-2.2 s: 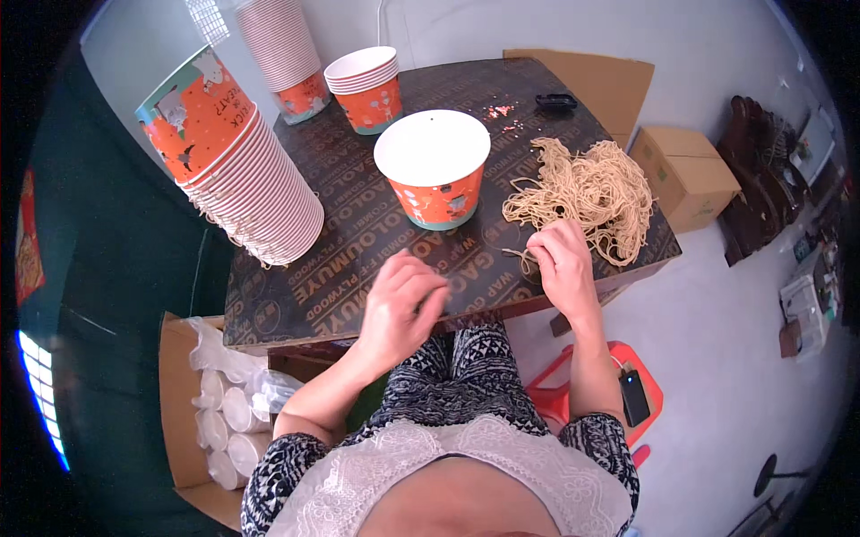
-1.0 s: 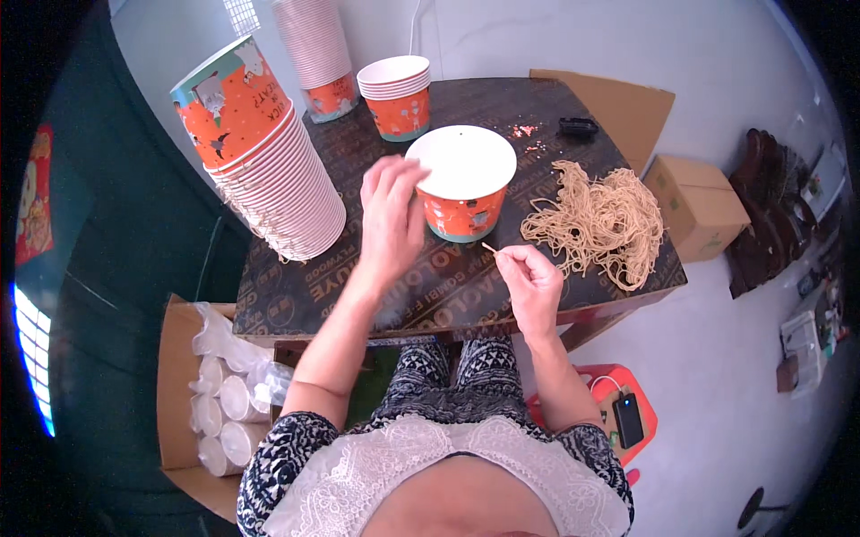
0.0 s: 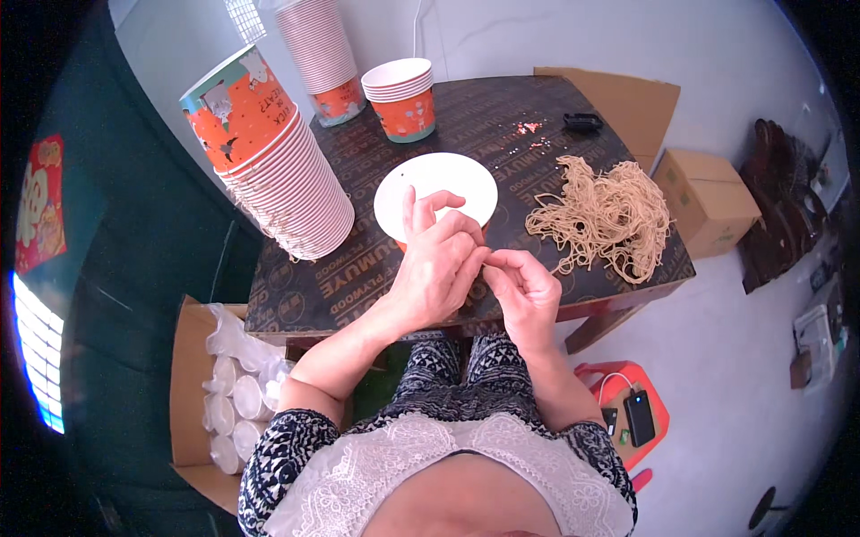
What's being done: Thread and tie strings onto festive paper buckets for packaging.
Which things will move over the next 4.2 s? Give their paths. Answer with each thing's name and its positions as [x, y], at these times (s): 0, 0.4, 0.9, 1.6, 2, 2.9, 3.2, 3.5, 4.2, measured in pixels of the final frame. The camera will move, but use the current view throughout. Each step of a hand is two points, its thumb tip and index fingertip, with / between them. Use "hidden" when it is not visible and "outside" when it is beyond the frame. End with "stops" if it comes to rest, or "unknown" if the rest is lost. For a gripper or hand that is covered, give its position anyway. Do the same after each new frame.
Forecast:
piece of tan twine: [486, 263] [494, 245] [490, 241] [486, 236] [481, 231] [509, 218] [487, 203] [496, 190] [499, 218]
left hand: [482, 260]/[474, 257] [444, 203]/[435, 214] [443, 202]/[435, 211] [457, 218]/[467, 209] [466, 233]/[474, 230] [483, 220]/[476, 223] stops
right hand: [487, 265]/[484, 259] [496, 245]/[495, 247] [491, 244]/[494, 245] [485, 240]/[488, 240] [482, 234]/[484, 233] [508, 214]/[505, 221] [499, 218]/[488, 226] [511, 209]/[502, 195] [493, 228]/[494, 223]

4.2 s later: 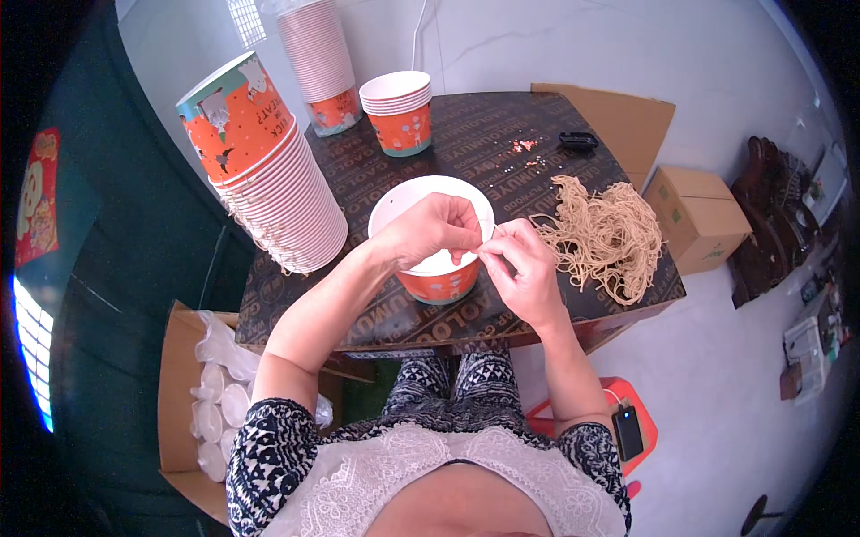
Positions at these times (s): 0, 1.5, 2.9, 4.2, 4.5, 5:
piece of tan twine: [494, 240] [496, 236] [482, 244] [479, 249] [488, 263] [486, 261]
left hand: [480, 244]/[473, 240] [471, 241]/[471, 236] [470, 246]/[466, 239] [468, 250]/[463, 245] [461, 251]/[459, 248] [457, 255]/[460, 235]
right hand: [488, 250]/[490, 246] [490, 250]/[492, 246] [486, 240]/[477, 247] [482, 247]/[472, 251] [496, 269]/[498, 262] [502, 269]/[502, 265]

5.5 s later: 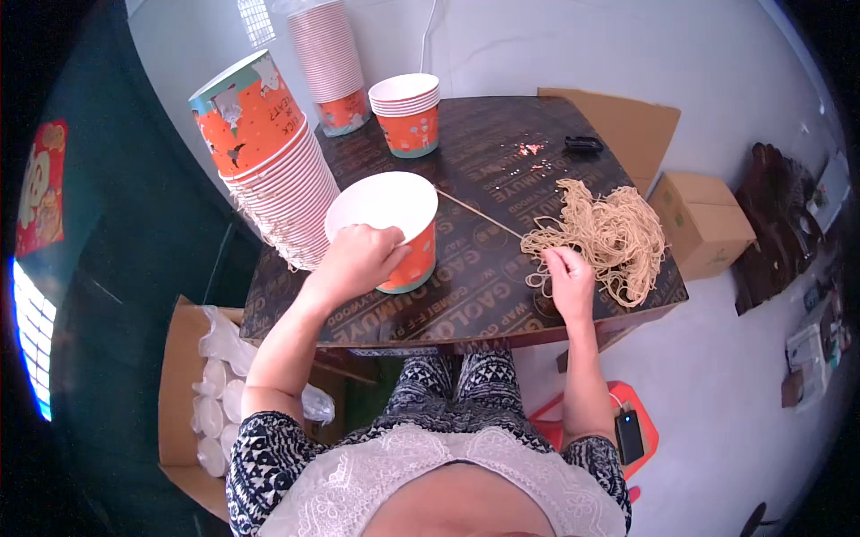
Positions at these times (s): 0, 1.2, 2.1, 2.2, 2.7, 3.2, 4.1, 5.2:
orange paper bucket: [388, 231] [406, 229] [428, 235] [428, 235] [428, 235] [428, 235] [416, 245] [417, 245]
piece of tan twine: [501, 226] [523, 210] [464, 258] [466, 257] [473, 262] [457, 275] [474, 220] [472, 220]
left hand: [406, 250]/[390, 252] [348, 253]/[363, 235] [452, 313]/[453, 298] [454, 315]/[455, 300] [432, 305]/[438, 315] [444, 325]/[446, 326] [362, 266]/[375, 260] [434, 260]/[452, 248]
right hand: [547, 253]/[545, 254] [639, 264]/[613, 270] [453, 312]/[462, 266] [444, 315]/[447, 275] [466, 314]/[470, 305] [461, 329]/[462, 324] [504, 270]/[505, 269] [466, 277]/[471, 276]

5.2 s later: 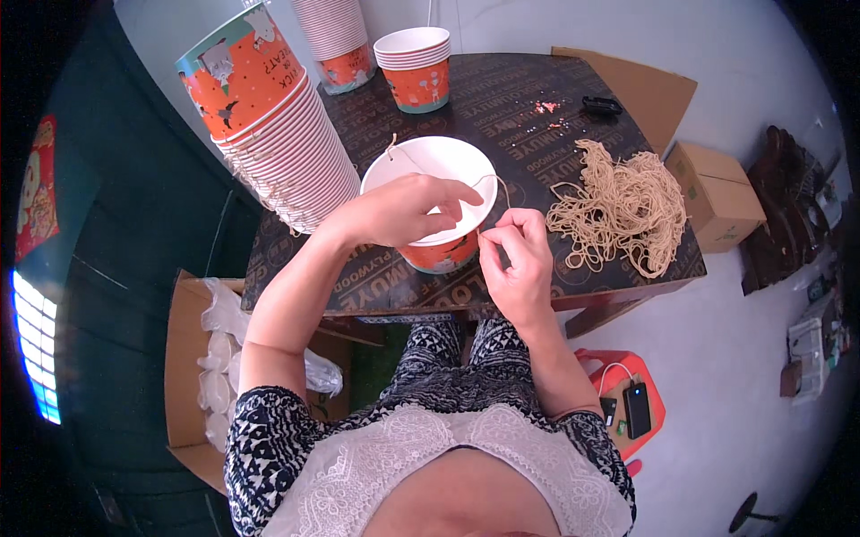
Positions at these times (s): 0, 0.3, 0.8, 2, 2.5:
piece of tan twine: [493, 177] [495, 176] [496, 179] [500, 206] [468, 202]
left hand: [452, 221]/[470, 207] [457, 229]/[477, 219] [463, 231]/[467, 230] [481, 209]/[480, 221] [483, 237]/[485, 237]
right hand: [486, 240]/[493, 238] [484, 238]/[490, 234] [482, 240]/[488, 232] [514, 239]/[511, 228] [485, 212]/[477, 202]

